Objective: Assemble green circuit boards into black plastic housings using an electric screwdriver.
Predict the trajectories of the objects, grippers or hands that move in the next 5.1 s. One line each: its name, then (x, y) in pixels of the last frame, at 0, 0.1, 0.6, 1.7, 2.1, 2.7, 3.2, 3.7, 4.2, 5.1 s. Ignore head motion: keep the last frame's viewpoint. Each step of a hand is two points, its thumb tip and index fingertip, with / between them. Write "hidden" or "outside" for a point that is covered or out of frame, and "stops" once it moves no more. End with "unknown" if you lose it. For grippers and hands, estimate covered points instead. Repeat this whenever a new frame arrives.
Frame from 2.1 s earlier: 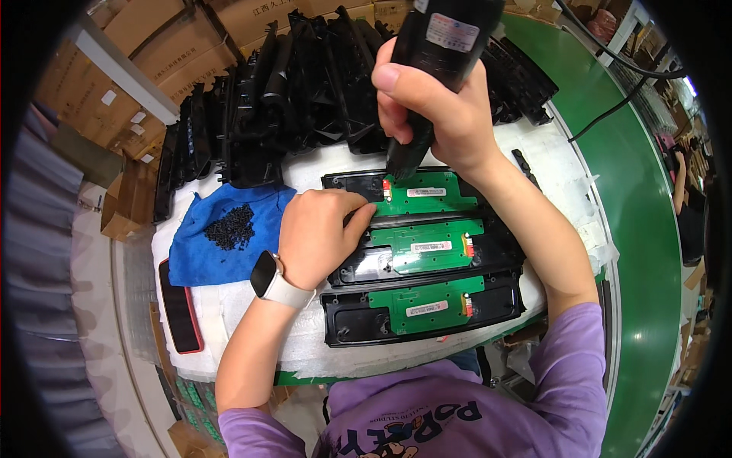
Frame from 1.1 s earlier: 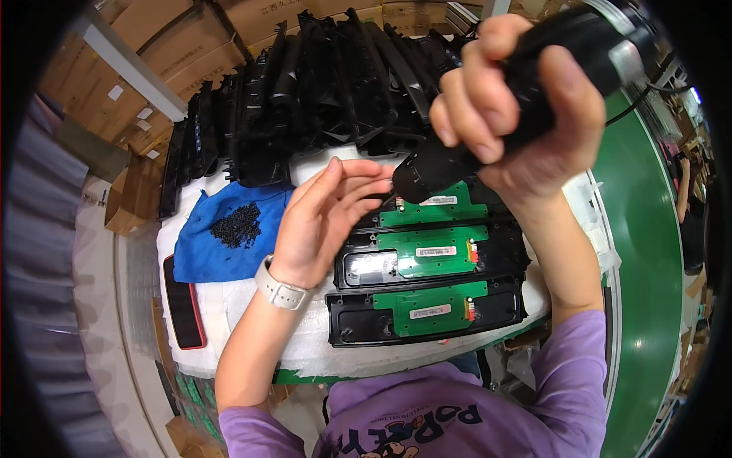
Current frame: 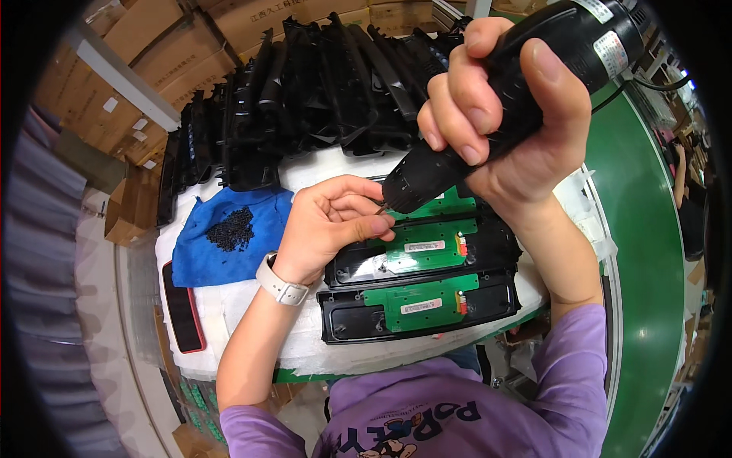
black electric screwdriver: (515, 101) (514, 103) (506, 95) (427, 119) (380, 148) (555, 89) (549, 115) (513, 108) (488, 179) (425, 162)
black housing with green circuit board: (435, 206) (435, 206) (435, 206) (404, 202) (468, 186) (411, 196) stops
left hand: (383, 221)/(381, 206) (384, 222)/(384, 205) (386, 226)/(383, 208) (358, 209)/(366, 196) (360, 219)/(371, 202) (244, 231)/(234, 223) (217, 215)/(227, 217) (370, 223)/(384, 226) (390, 254)/(398, 251) (330, 208)/(352, 200)
right hand: (556, 41)/(449, 35) (553, 40)/(444, 37) (528, 39)/(453, 35) (348, 173)/(355, 146) (315, 233)/(311, 183) (573, 25)/(507, 9) (540, 23)/(507, 40) (613, 75)/(519, 26) (583, 103)/(532, 64) (462, 123)/(400, 113)

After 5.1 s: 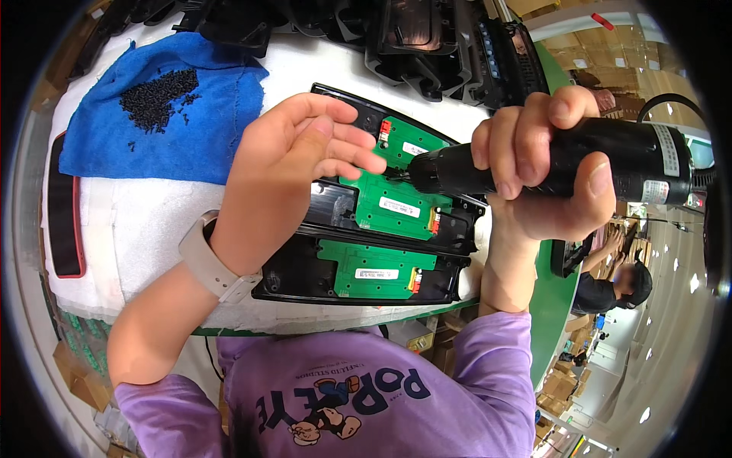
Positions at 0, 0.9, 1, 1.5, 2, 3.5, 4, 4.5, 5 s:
black electric screwdriver: (549, 160) (580, 143) (578, 144) (582, 187) (569, 176) (574, 177) (576, 190) (562, 176) (575, 204)
handful of small black screws: hidden hidden hidden (339, 173) (346, 192) hidden hidden (323, 152) (331, 160)
left hand: (331, 115)/(357, 117) (366, 145)/(371, 144) (370, 144)/(370, 141) (387, 175)/(386, 166) (389, 210)/(388, 191) (360, 138)/(365, 152) (356, 140)/(366, 149) (367, 147)/(369, 146) (362, 144)/(367, 146)
right hand: (614, 173)/(562, 103) (531, 156)/(498, 106) (539, 148)/(505, 107) (675, 240)/(663, 171) (662, 194)/(633, 138) (612, 198)/(561, 125) (575, 214)/(538, 150) (595, 195)/(546, 128) (549, 217)/(518, 149)

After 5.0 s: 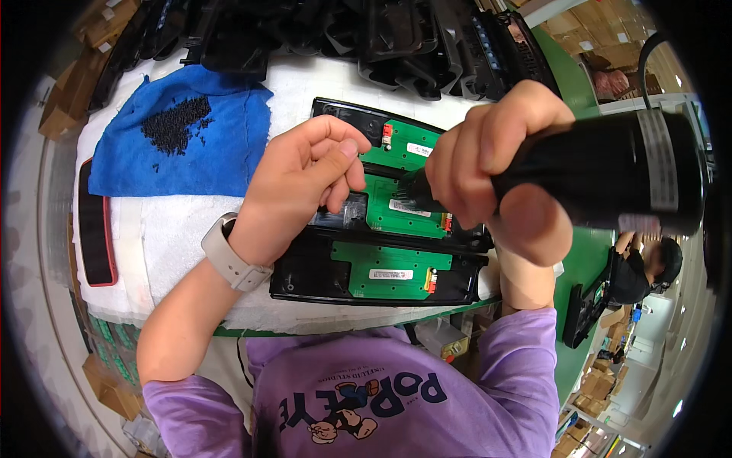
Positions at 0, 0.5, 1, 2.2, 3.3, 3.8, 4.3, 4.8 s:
black electric screwdriver: (555, 172) (567, 156) (569, 161) (611, 185) (591, 221) (587, 220) (584, 229) (601, 177)
handful of small black screws: (332, 166) (340, 173) (340, 178) hidden (358, 207) (359, 217) (357, 216) hidden
left hand: (360, 149)/(366, 151) (386, 176)/(385, 181) (386, 187)/(386, 182) (332, 127)/(343, 138) (399, 229)/(393, 222) (400, 228)/(395, 223) (400, 225)/(395, 226) (366, 166)/(378, 160)
right hand: (519, 187)/(491, 129) (679, 178)/(646, 117) (676, 188)/(640, 119) (606, 188)/(584, 147) (663, 252)/(645, 202) (656, 247)/(634, 194) (656, 253)/(639, 198) (611, 162)/(573, 126)

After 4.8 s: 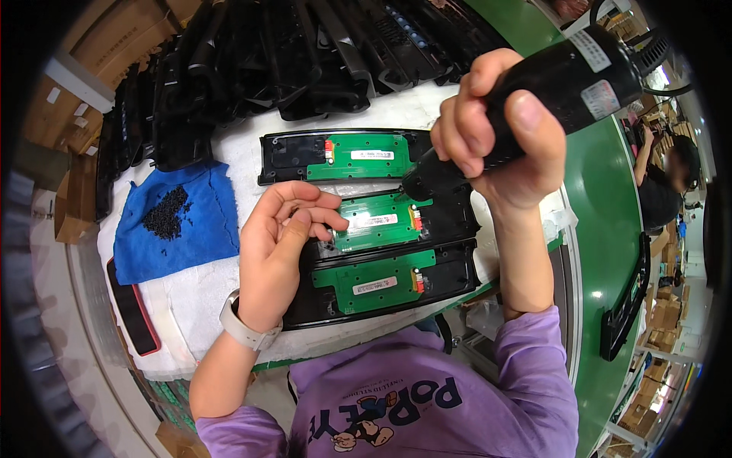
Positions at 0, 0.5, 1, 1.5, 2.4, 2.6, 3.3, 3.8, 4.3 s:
black electric screwdriver: (526, 114) (482, 86) (536, 126) (517, 172) (525, 130) (515, 117) (521, 175) (507, 183) (534, 167)
black housing with green circuit board: (372, 222) (372, 222) (364, 220) (364, 220) (366, 222) (364, 218) stops
left hand: (307, 203)/(320, 192) (319, 203)/(331, 197) (339, 226)/(342, 213) (354, 252)/(358, 240) (290, 190)/(314, 196) (300, 193)/(323, 209) (338, 230)/(335, 230) (345, 238)/(341, 235) (309, 197)/(320, 191)
right hand: (526, 92)/(470, 76) (411, 103)/(415, 104) (535, 141)/(477, 96) (620, 151)/(560, 108) (504, 127)/(462, 101) (429, 146)/(428, 125) (634, 160)/(575, 102) (626, 171)/(565, 111) (561, 191)/(480, 121)

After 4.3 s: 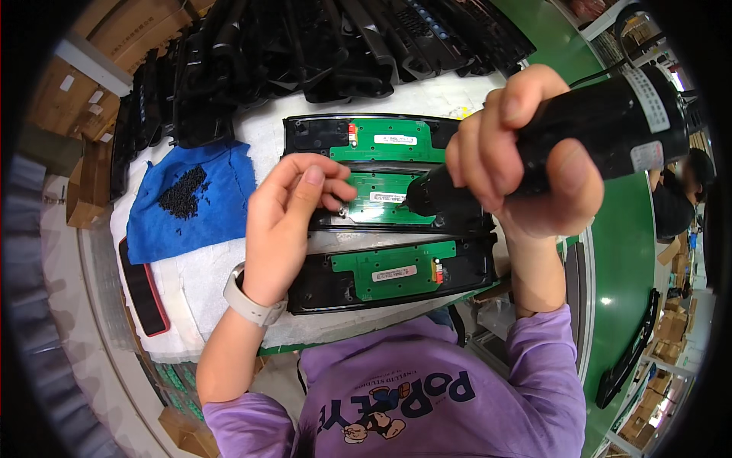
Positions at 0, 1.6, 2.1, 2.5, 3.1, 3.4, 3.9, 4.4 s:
black electric screwdriver: (555, 140) (531, 159) (532, 145) (506, 142) (461, 123) (436, 124) (616, 318) (586, 408)
black housing with green circuit board: (382, 198) (377, 197) (382, 199) (376, 200) (372, 198) (357, 202) (387, 199) (389, 193)
left hand: (330, 176)/(340, 171) (364, 217)/(366, 216) (309, 234)/(308, 220) (301, 251)/(304, 239) (298, 247)/(300, 235) (302, 243)/(299, 234) (299, 244)/(309, 234) (301, 242)/(305, 231)
right hand: (581, 161)/(502, 98) (642, 148)/(583, 93) (620, 129)/(545, 84) (517, 168)/(434, 101) (358, 164)/(367, 126) (309, 215)/(335, 166) (591, 424)/(549, 405) outside

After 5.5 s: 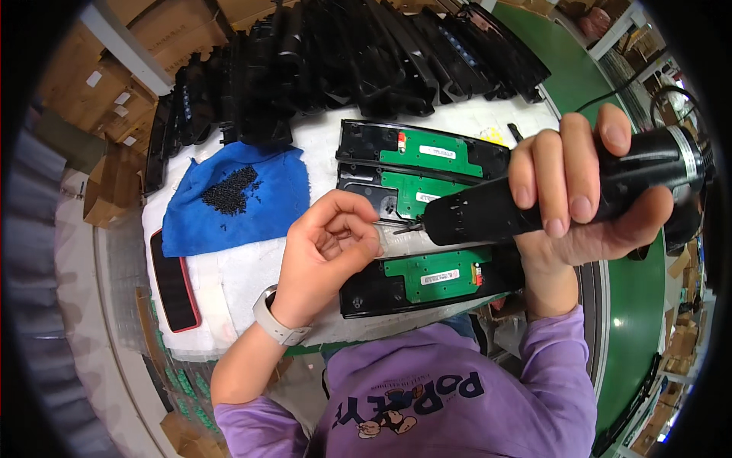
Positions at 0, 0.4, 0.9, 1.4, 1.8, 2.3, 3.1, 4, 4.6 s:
black electric screwdriver: (560, 189) (558, 186) (554, 181) (469, 76) (455, 72) (408, 69) (567, 98) (618, 95) (583, 119)
black housing with green circuit board: (417, 196) (417, 196) (417, 196) (426, 203) (423, 203) (424, 202) (443, 183) stops
black housing with green circuit board: (433, 278) (433, 278) (433, 278) (433, 278) (433, 278) (433, 278) (444, 274) (457, 236) (457, 236)
left hand: (375, 242)/(376, 214) (381, 250)/(388, 235) (385, 263)/(386, 247) (370, 240)/(361, 212) (366, 238)/(364, 217) (364, 236)/(363, 222) (428, 323)/(445, 274) (251, 191)/(237, 179) (249, 168)/(251, 170)

